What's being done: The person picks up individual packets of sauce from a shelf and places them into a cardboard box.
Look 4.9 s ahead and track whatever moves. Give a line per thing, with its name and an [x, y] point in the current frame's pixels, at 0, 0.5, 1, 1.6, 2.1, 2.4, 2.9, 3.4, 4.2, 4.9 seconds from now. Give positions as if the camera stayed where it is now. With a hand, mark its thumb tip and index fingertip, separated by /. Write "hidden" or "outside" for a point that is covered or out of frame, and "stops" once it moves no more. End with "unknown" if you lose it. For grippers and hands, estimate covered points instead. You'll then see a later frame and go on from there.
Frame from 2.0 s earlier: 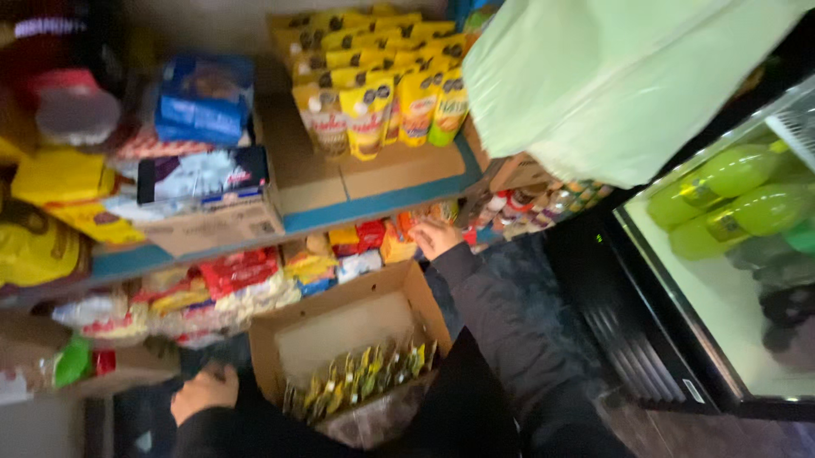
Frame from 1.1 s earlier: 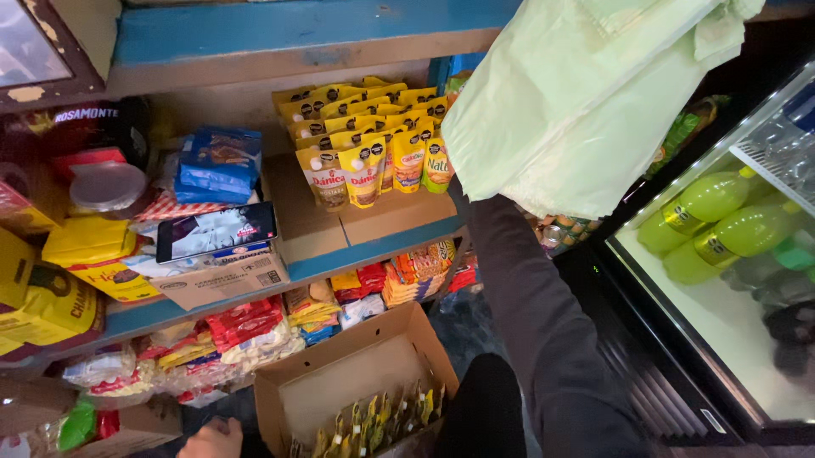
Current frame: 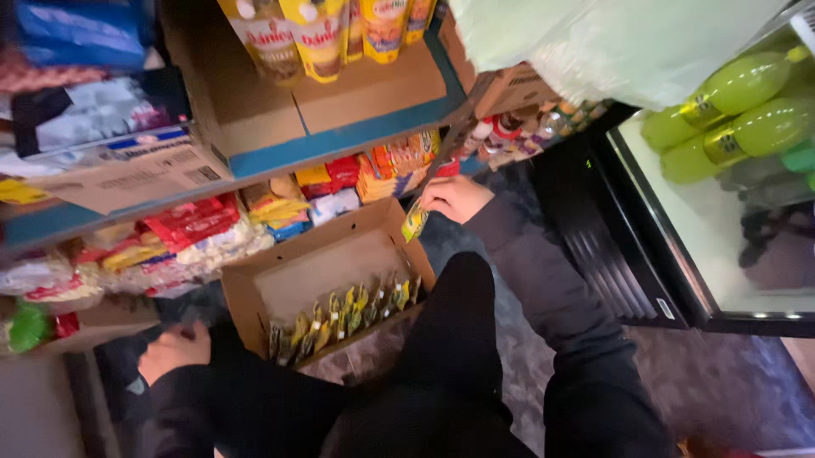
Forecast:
yellow-green Natura sauce pouch: [415, 221] [412, 265] [410, 275] [409, 293] [400, 295] [400, 295] [413, 285] [413, 285] hidden hidden
yellow-orange Cada Día sauce pouch: [383, 25] [383, 25] [383, 25] [383, 25] [383, 25] [383, 25] [383, 25] [383, 25] [388, 12] [401, 111]
left hand: [200, 325]/[194, 340] [196, 330]/[193, 342] [193, 335]/[192, 343] [195, 343]/[191, 354] [191, 351]/[186, 363] [188, 349]/[185, 363] [201, 344]/[196, 357] [206, 324]/[200, 342] [207, 319]/[208, 332] [206, 330]/[207, 343]
right hand: [424, 201]/[425, 208] [421, 260]/[424, 262] [424, 269]/[419, 270] [418, 282]/[420, 285] [412, 282]/[416, 285] [412, 284]/[416, 286] [416, 275]/[410, 269] [392, 199]/[405, 202] [400, 23]/outside [405, 53]/[414, 66]

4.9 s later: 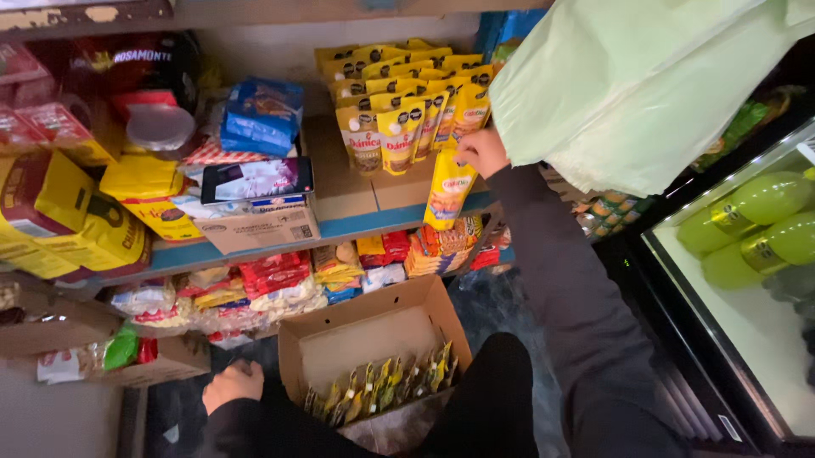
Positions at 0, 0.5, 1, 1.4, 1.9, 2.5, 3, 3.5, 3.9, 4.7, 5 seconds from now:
yellow-orange Cada Día sauce pouch: [447, 188] [404, 281] [364, 343] [328, 358] [324, 386] [321, 391] [303, 378] stops
yellow Dánica sauce pouch: [399, 140] [399, 140] [399, 140] [399, 140] [399, 140] [399, 140] [399, 140] [399, 140] [395, 133] [405, 142] [403, 208]
left hand: [255, 366]/[253, 380] [254, 374]/[247, 383] [244, 388]/[242, 401] [238, 394]/[239, 406] [234, 397]/[234, 412] [234, 396]/[237, 409] [236, 387]/[234, 400] [244, 368]/[239, 380] [248, 364]/[242, 377] [248, 365]/[246, 375] [244, 368]/[237, 383]
right hand: [453, 152]/[460, 161] [408, 264]/[416, 262] [368, 335]/[371, 336] [336, 353]/[335, 354] [333, 376]/[337, 377] [332, 373]/[337, 375] [337, 358]/[335, 354] [363, 285]/[380, 291] [403, 143]/[398, 134] [422, 136]/[414, 134] [408, 176]/[415, 181]

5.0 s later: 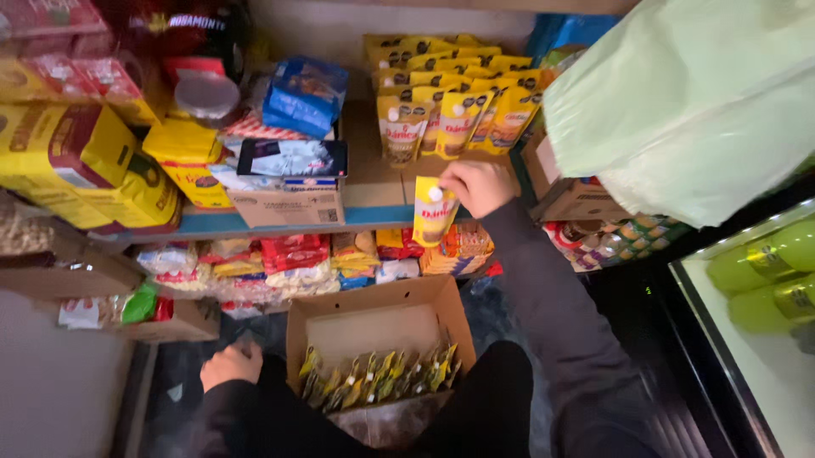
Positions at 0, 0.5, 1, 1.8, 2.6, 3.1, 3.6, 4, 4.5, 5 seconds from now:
yellow Dánica sauce pouch: [433, 211] [371, 315] [351, 348] [328, 373] [329, 360] hidden hidden hidden hidden hidden
brown Dánica sauce pouch: [401, 131] [401, 131] [401, 131] [401, 131] [401, 131] [401, 131] [401, 131] [397, 124] [399, 136] [403, 218]
left hand: [254, 346]/[246, 360] [244, 363]/[240, 370] [242, 367]/[238, 377] [237, 365]/[237, 378] [246, 358]/[243, 372] [247, 345]/[242, 355] [271, 329]/[264, 341] [271, 330]/[265, 342] [262, 330]/[256, 339] [252, 343]/[243, 355]
right hand: [444, 179]/[450, 186] [378, 302]/[384, 303] [353, 342]/[354, 343] [342, 364]/[346, 369] [350, 349]/[348, 347] [367, 327]/[367, 319] [405, 206]/[408, 210] [408, 113]/[405, 78] [416, 118]/[413, 120] [414, 192]/[415, 192]

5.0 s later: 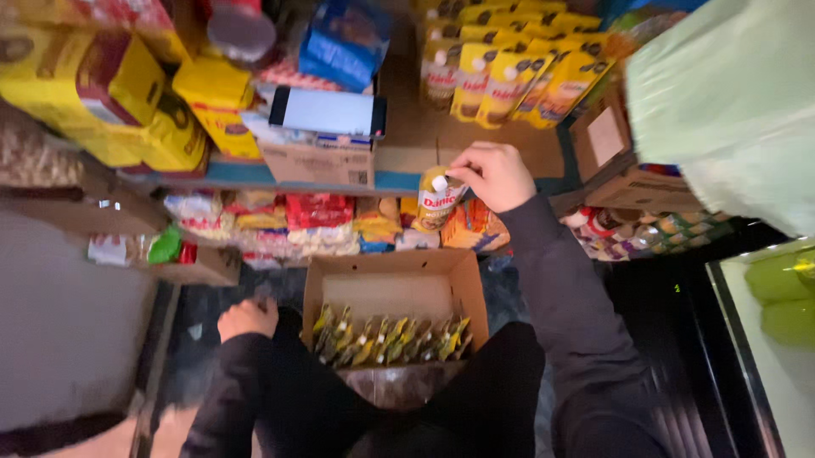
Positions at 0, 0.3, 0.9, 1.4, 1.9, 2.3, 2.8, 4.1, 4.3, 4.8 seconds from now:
brown Dánica sauce pouch: [437, 198] [403, 270] [378, 321] [370, 333] [363, 326] [372, 325] hidden hidden hidden hidden
yellow Dánica sauce pouch: [507, 89] [507, 89] [507, 89] [507, 89] [507, 89] [507, 89] [507, 89] [498, 94] [499, 114] [446, 217]
left hand: [270, 305]/[260, 315] [268, 311]/[262, 319] [267, 318]/[263, 330] [267, 315]/[264, 327] [268, 315]/[266, 328] [273, 314]/[269, 327] [266, 304]/[261, 313] [278, 289]/[274, 299] [276, 288]/[271, 298] [273, 297]/[265, 304]
right hand: [452, 171]/[453, 171] [412, 255]/[414, 256] [378, 312]/[379, 312] [376, 325]/[375, 327] [369, 324]/[375, 333] [383, 315]/[377, 311] [384, 284]/[389, 280] [513, 86]/[510, 84] [518, 93]/[513, 94] [461, 191]/[466, 193]

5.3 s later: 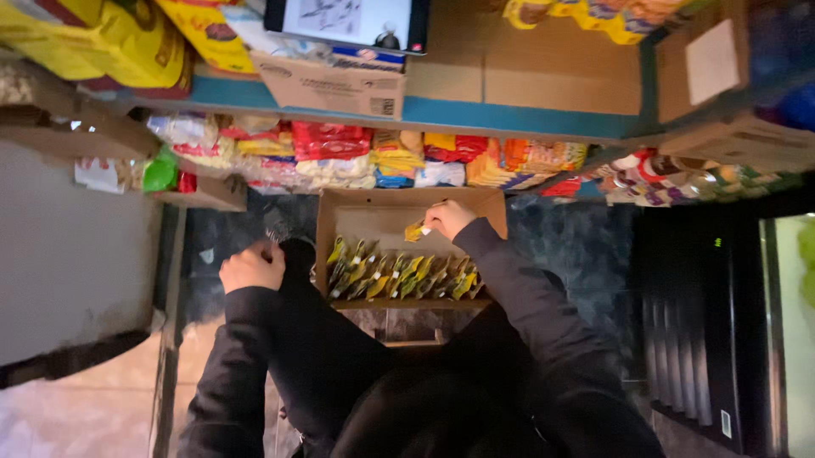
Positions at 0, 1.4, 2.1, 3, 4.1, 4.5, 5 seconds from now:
yellow Dánica sauce pouch: [416, 232] [401, 266] [404, 252] hidden hidden hidden hidden
yellow Dánica sauce pouch: hidden hidden hidden outside [505, 76] [441, 208] [419, 242]
left hand: [275, 250]/[269, 255] [278, 258]/[276, 270] [275, 249]/[271, 256] [292, 225]/[286, 237] [282, 224]/[276, 234] [282, 234]/[276, 240] [282, 241]/[278, 250]
right hand: [425, 224]/[429, 225] [405, 265]/[405, 268] [409, 246]/[406, 239] outside [551, 25]/[548, 30] [455, 182]/[458, 189] [426, 236]/[426, 238]

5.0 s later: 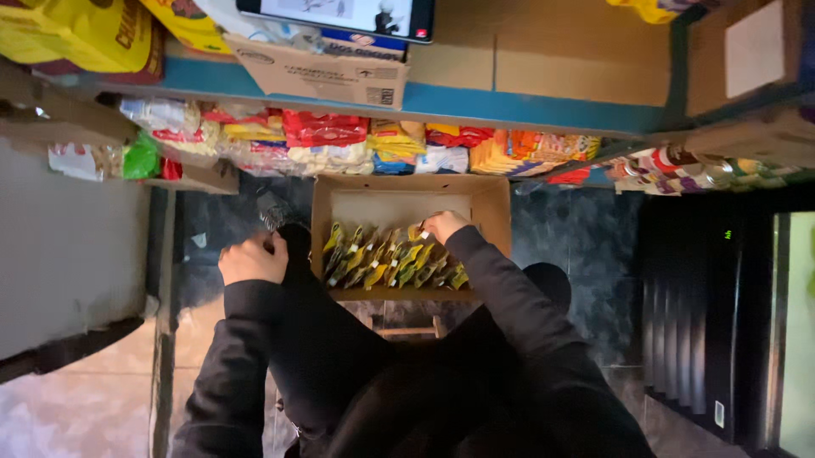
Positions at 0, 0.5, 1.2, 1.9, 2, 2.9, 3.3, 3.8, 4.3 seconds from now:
yellow-orange Cada Día sauce pouch: outside outside outside outside outside outside outside [599, 91] [461, 218]
left hand: [274, 240]/[270, 249] [270, 246]/[269, 256] [273, 249]/[270, 260] [294, 225]/[286, 234] [295, 221]/[287, 230] [297, 206]/[290, 221] [291, 210]/[284, 219] [282, 216]/[275, 226] [273, 228]/[266, 234]
right hand: [426, 228]/[425, 230] [420, 245]/[419, 247] [411, 242]/[411, 243] [435, 203]/[444, 206] [441, 196]/[453, 201] outside outside [639, 30]/[651, 41] [477, 203]/[477, 204]

